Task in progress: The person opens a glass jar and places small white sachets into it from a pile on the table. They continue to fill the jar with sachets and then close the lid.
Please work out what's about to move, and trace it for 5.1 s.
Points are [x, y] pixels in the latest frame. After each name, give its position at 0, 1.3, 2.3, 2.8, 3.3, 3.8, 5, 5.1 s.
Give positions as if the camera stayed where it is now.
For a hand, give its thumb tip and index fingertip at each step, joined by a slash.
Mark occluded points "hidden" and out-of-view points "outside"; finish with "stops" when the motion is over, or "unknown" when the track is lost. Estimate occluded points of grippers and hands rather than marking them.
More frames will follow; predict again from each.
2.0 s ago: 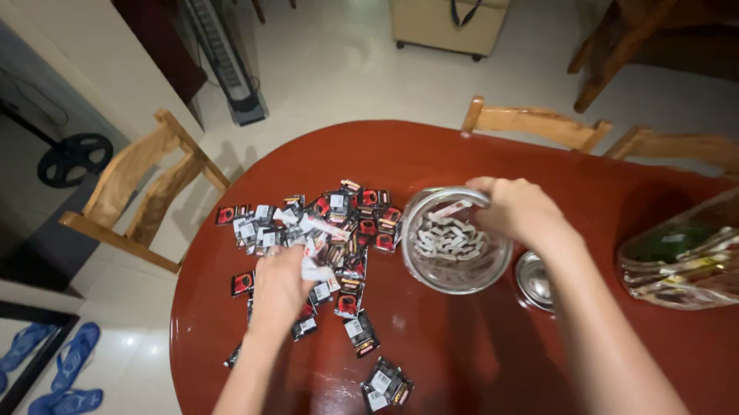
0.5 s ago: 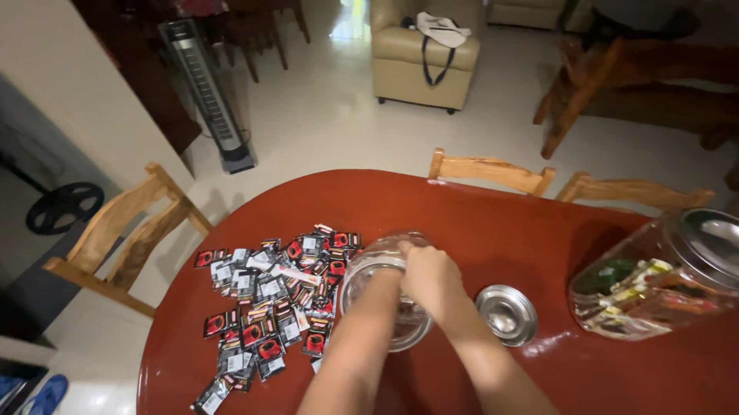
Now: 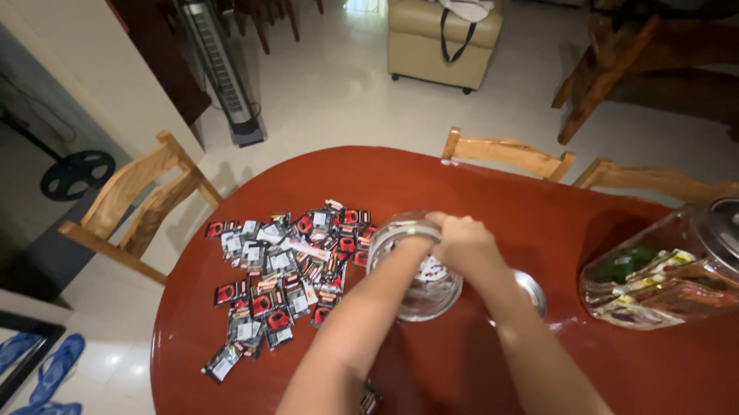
open clear glass jar: [413, 267] [412, 273] [410, 269] [408, 266] [412, 258] [417, 252] [409, 259] [407, 261]
left hand: [435, 238]/[432, 230] [431, 238]/[427, 223] [427, 241]/[424, 223] [421, 250]/[414, 231] [313, 282]/[329, 272] [269, 239]/[270, 232] [410, 285]/[411, 286] [428, 267]/[420, 252]

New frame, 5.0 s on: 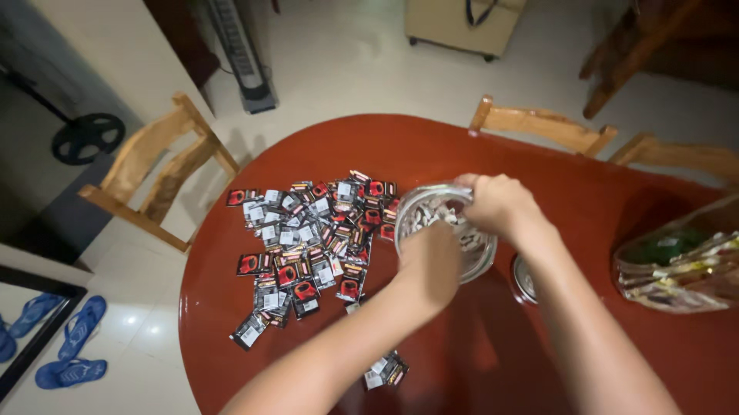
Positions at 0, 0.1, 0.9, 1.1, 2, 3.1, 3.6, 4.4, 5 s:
open clear glass jar: [446, 233] [443, 235] [449, 234] [447, 236] [456, 245] [451, 238] [455, 238] [463, 245] [458, 250]
bunch of black and red sachets: [386, 371] [386, 371] [386, 371] hidden hidden [387, 365] [360, 316] [380, 309] [430, 277]
left hand: [444, 259]/[443, 261] [461, 242]/[452, 227] [461, 204]/[454, 200] [459, 206]/[452, 202] [450, 219]/[447, 214] [384, 388]/[399, 357] [360, 330]/[350, 313] [381, 319]/[366, 314] [436, 292]/[429, 274]
right hand: [470, 211]/[455, 183] [463, 212]/[455, 185] [470, 214]/[464, 183] [476, 215]/[463, 186] [481, 224]/[471, 192] [486, 217]/[466, 189] [486, 220]/[469, 189] [492, 227]/[476, 191] [487, 231]/[470, 196]

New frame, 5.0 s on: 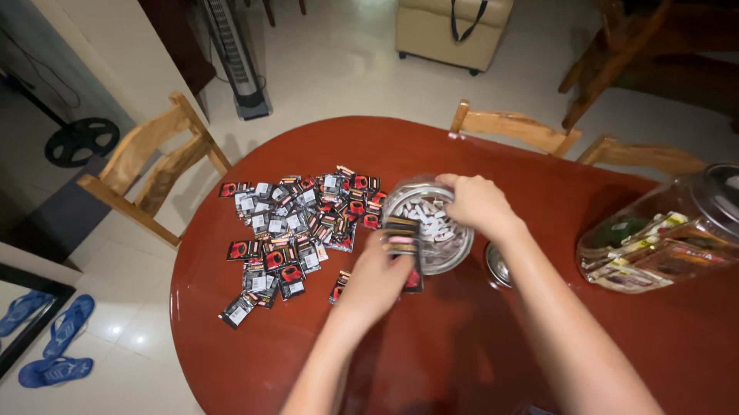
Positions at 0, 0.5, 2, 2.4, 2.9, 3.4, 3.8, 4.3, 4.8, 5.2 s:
bunch of black and red sachets: [291, 280] [291, 280] [281, 246] [279, 278] [273, 283] [286, 284] [346, 286] [346, 282] [438, 218] hidden
left hand: [406, 256]/[402, 243] [438, 187]/[423, 180] [275, 253]/[268, 247] [270, 268]/[265, 273] [269, 290]/[242, 287] [295, 287]/[264, 280] [347, 289]/[330, 283] [348, 283]/[332, 276] [434, 211]/[425, 214] [443, 202]/[437, 203]
right hand: [453, 207]/[439, 178] [447, 206]/[435, 179] [452, 202]/[442, 173] [454, 203]/[444, 173] [454, 204]/[444, 172] [454, 203]/[445, 171] [457, 202]/[444, 171] [453, 201]/[445, 173] [453, 207]/[441, 178] [440, 216]/[435, 185]

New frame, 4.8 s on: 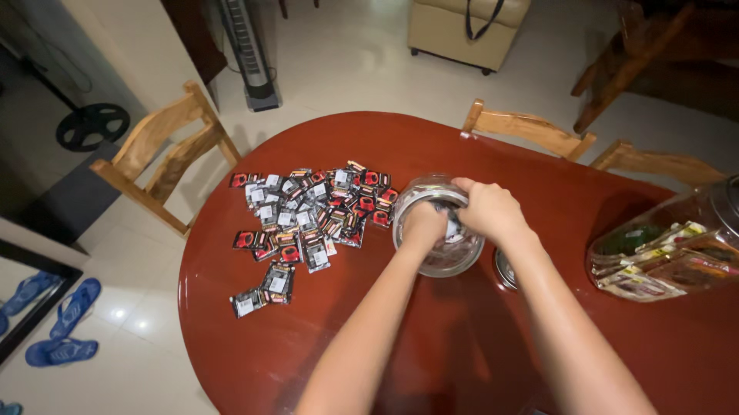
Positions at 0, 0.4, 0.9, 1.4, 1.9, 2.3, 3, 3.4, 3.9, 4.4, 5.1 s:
open clear glass jar: [438, 226] [430, 234] [424, 232] [426, 230] [426, 229] [429, 228] [450, 217] [455, 212] [456, 208] [453, 208] [450, 211]
bunch of black and red sachets: [249, 301] [249, 301] [249, 301] [249, 301] [249, 301] [249, 301] [255, 291] [241, 331] [268, 299] [268, 296] [288, 245]
left hand: [445, 216]/[436, 218] [453, 206]/[446, 207] [461, 218]/[456, 216] [458, 222]/[455, 219] [436, 206]/[436, 203] [448, 206]/[449, 202] [257, 291]/[244, 269] [250, 326]/[236, 315] [269, 294]/[249, 286] [280, 304]/[252, 304] [296, 250]/[272, 249]
right hand: [466, 213]/[454, 183] [452, 221]/[448, 190] [438, 225]/[445, 193] [451, 228]/[449, 190] [454, 228]/[446, 192] [455, 229]/[448, 191] [477, 205]/[465, 173] [478, 196]/[471, 167] [478, 194]/[472, 166] [475, 192]/[467, 166] [475, 197]/[464, 166]

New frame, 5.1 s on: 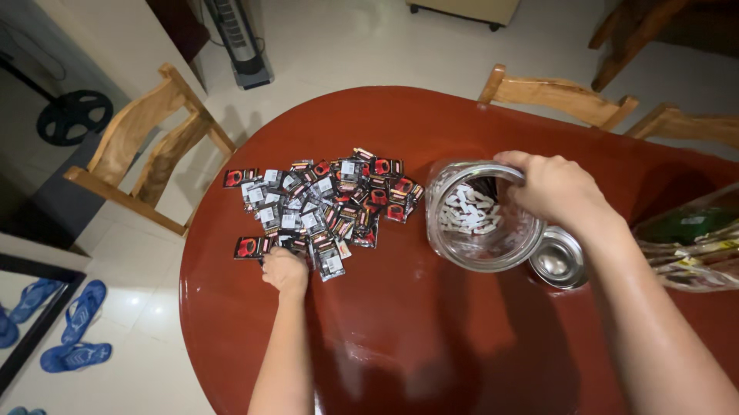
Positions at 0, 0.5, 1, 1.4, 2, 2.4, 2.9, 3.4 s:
open clear glass jar: [484, 216] [476, 217] [470, 228] [468, 228] [472, 227] [473, 224] [469, 229] [473, 230]
bunch of black and red sachets: [293, 249] [420, 252] hidden hidden hidden hidden hidden hidden
left hand: [303, 253]/[276, 254] [418, 257]/[410, 240] [474, 177]/[468, 174] [478, 172]/[469, 174] [477, 208]/[465, 197] [495, 204]/[487, 183] [478, 188]/[473, 177] [478, 205]/[478, 200]
right hand: [515, 198]/[499, 159] [514, 196]/[494, 162] [506, 211]/[489, 173] [504, 210]/[487, 175] [503, 213]/[488, 173] [503, 211]/[492, 170] [504, 226]/[490, 178] [505, 218]/[491, 176]

